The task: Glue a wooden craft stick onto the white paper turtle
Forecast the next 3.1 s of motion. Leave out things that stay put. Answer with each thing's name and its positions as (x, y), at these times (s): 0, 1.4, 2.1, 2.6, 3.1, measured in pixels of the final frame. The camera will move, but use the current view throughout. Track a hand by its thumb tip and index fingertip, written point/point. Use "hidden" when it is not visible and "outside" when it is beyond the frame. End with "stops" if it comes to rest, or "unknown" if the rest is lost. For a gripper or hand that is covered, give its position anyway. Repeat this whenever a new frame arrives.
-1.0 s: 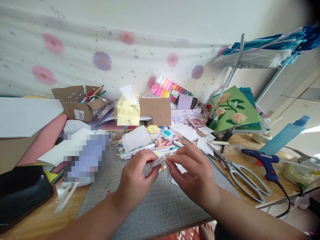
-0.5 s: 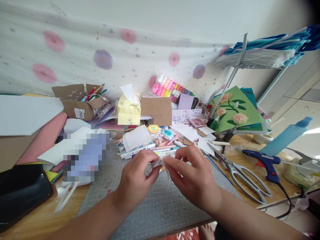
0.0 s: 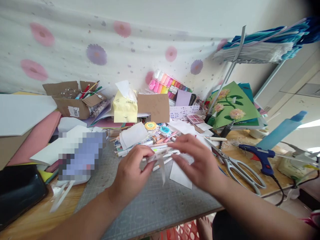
white paper turtle: (158, 157) (158, 155) (161, 163) (162, 164) (158, 165)
wooden craft stick: hidden (224, 127) (201, 145) (197, 145) (214, 130)
left hand: (150, 159)/(153, 157) (155, 156)/(154, 152) (159, 163)/(158, 159) (159, 161)/(157, 159) (157, 156)/(153, 158)
right hand: (175, 153)/(168, 147) (206, 133)/(202, 135) (176, 152)/(173, 151) (175, 153)/(173, 153) (191, 138)/(189, 139)

